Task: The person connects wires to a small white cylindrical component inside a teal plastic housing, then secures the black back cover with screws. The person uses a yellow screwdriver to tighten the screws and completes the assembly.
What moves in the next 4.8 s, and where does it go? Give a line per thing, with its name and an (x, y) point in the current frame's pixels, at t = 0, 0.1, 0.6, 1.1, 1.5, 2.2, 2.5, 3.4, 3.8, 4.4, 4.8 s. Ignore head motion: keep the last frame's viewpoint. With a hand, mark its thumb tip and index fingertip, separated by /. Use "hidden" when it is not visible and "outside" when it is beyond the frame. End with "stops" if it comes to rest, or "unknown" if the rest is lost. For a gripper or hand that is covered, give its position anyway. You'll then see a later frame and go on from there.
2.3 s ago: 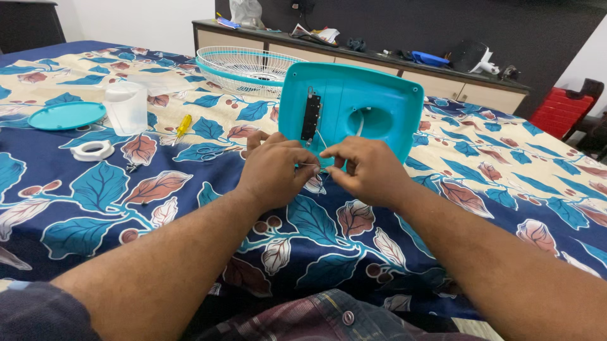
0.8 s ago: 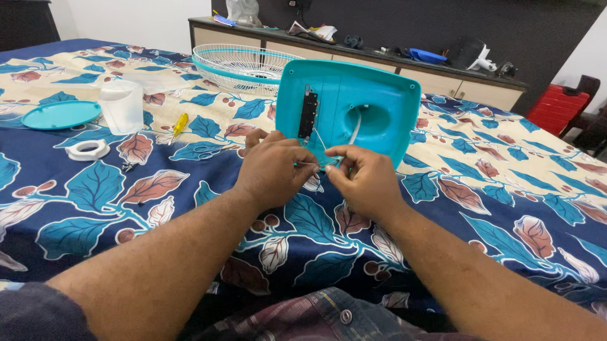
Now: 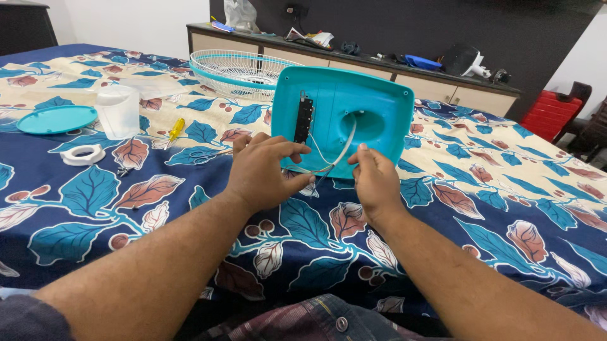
white cylindrical capacitor: hidden hidden (253, 176) (253, 176) (253, 176) (253, 176) (253, 176) hidden hidden (273, 153) (312, 137)
bundle of fan wires: (328, 168) (328, 168) (328, 168) (328, 168) (328, 168) (328, 168) (328, 168) (321, 162) (320, 167) (345, 159) (345, 159)
left hand: (311, 183)/(307, 155) (307, 183)/(305, 151) (211, 155)/(213, 136) (152, 160)/(154, 154) (80, 140)/(72, 113) (91, 156)/(77, 141) (128, 185)/(132, 174) (320, 171)/(306, 176) (307, 179)/(290, 177) (284, 162)/(277, 150) (316, 145)/(307, 129)
right hand: (363, 145)/(349, 161) (367, 146)/(353, 163) (364, 145)/(354, 163) (360, 145)/(351, 162) (358, 145)/(348, 163) (353, 147)/(345, 165) (354, 148)/(347, 166) (313, 180)/(317, 170) (325, 175)/(327, 175) (371, 160)/(360, 165) (372, 157)/(363, 163)

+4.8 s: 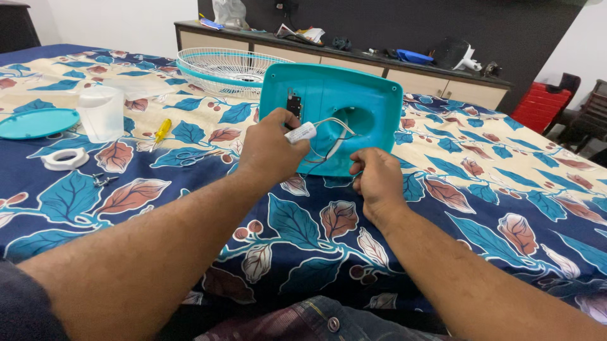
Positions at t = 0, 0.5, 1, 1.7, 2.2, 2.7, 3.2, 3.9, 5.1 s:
white cylindrical capacitor: (301, 134) (320, 124) (325, 120) (351, 135) (344, 132) (343, 126) (341, 123) (334, 120) (341, 120)
left hand: (304, 142)/(294, 126) (320, 135)/(313, 110) (322, 131)/(321, 112) (332, 143)/(345, 142) (338, 146)/(334, 125) (338, 134)/(335, 116) (335, 132)/(329, 117) (339, 129)/(330, 115) (331, 125)/(330, 111)
right hand: (361, 153)/(353, 159) (368, 150)/(359, 151) (378, 147)/(370, 148) (360, 140)/(359, 140) (359, 143)/(364, 140) (360, 140)/(359, 138) (358, 147)/(353, 142) (338, 112)/(339, 110) (333, 114)/(341, 104)

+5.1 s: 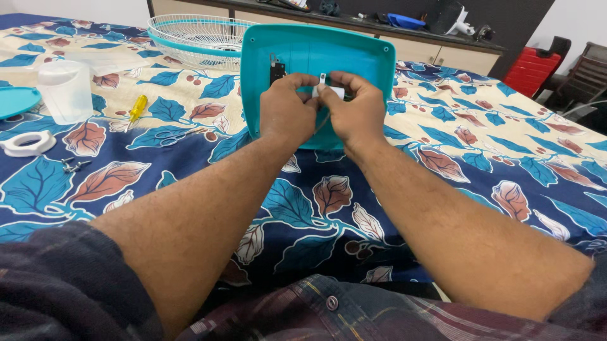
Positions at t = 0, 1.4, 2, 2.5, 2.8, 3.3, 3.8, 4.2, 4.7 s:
yellow screwdriver: (137, 111) (137, 111) (136, 106) (143, 109) (142, 102) (185, 108) (226, 114) (263, 89) (309, 92)
left hand: (318, 99)/(316, 84) (317, 80)/(315, 86) (140, 115)/(126, 108) (128, 125)/(113, 118) (87, 60)/(73, 50) (215, 119)/(214, 118) (224, 116)/(224, 112) (270, 104)/(274, 91) (317, 97)/(313, 100)
right hand: (320, 86)/(328, 75) (329, 102)/(325, 81) (327, 106)/(326, 81) stops

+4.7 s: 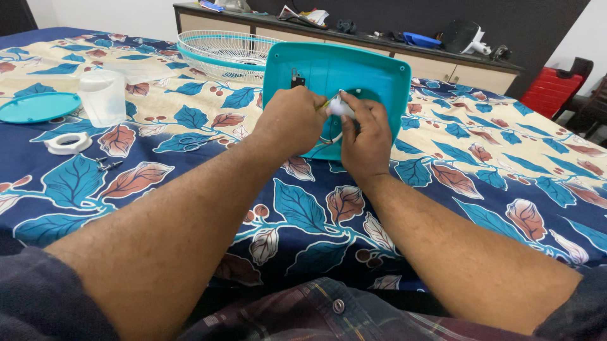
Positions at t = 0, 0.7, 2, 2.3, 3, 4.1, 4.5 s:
yellow screwdriver: (324, 102) (329, 102) hidden (326, 122) (324, 111) (322, 104) (317, 113)
left hand: (331, 108)/(327, 109) (329, 107)/(328, 117) (342, 102)/(340, 119) (324, 106)/(331, 117) (327, 124)/(308, 87) (333, 105)/(317, 101) (324, 110)/(322, 108)
right hand: (344, 118)/(344, 95) (343, 118)/(343, 95) (331, 94)/(339, 112) (341, 98)/(331, 107) (329, 95)/(323, 105) (340, 86)/(321, 98) (329, 83)/(315, 96)

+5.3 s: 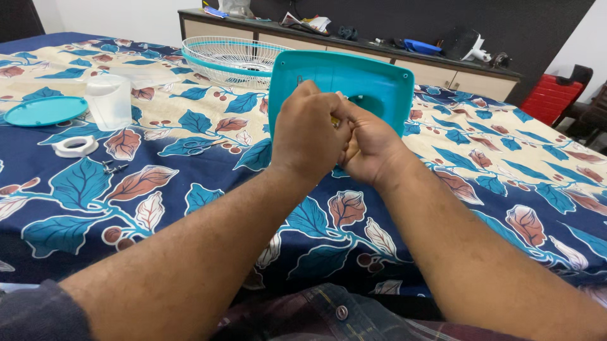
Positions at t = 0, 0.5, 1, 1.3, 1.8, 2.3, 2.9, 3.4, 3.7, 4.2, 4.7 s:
yellow screwdriver: (335, 119) (336, 119) (331, 113) (337, 112) (340, 113) (343, 115) (338, 112) (243, 105) (255, 109) (257, 110) (232, 103)
left hand: (344, 120)/(337, 116) (353, 122)/(328, 114) (337, 115)/(321, 116) (329, 105)/(344, 129) (340, 127)/(334, 128) (340, 116)/(353, 127) (334, 120)/(327, 124) (257, 100)/(249, 116) (267, 109)/(258, 122) (274, 112)/(258, 126) (237, 106)/(225, 117)
right hand: (340, 92)/(325, 103) (346, 107)/(333, 109) (370, 98)/(393, 97) (384, 108)/(394, 92) (389, 122)/(396, 111) (388, 123)/(396, 112) (389, 125)/(397, 112) (354, 128)/(424, 88) (360, 120)/(414, 85) (365, 121)/(407, 94) (352, 144)/(353, 131)

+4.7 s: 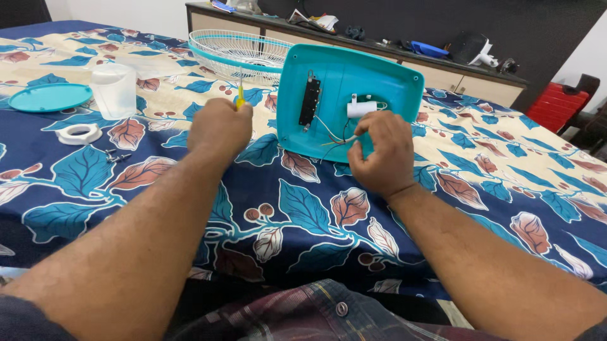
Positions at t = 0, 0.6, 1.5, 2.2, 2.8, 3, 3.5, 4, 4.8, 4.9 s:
yellow screwdriver: (240, 99) (221, 115) (192, 140) stops
bundle of fan wires: (343, 142) (332, 142) (327, 140) (330, 139) (325, 137) (320, 139) (338, 141) (326, 140) (314, 132) (313, 134)
left hand: (244, 102)/(232, 113) (228, 114)/(212, 105) (315, 140)/(316, 148) (325, 144)/(315, 128) (315, 133)/(308, 133) (316, 138)/(311, 138) (312, 135)/(303, 133) (304, 131)/(294, 115) (306, 128)/(303, 132) (306, 127)/(301, 135)
right hand: (358, 144)/(360, 131) (335, 150)/(337, 144) (330, 142)/(334, 138) (333, 140)/(337, 141) (322, 148)/(327, 132) (321, 146)/(323, 140) (337, 121)/(339, 120) (325, 117)/(330, 113) (314, 140)/(314, 133) (313, 142)/(314, 138)

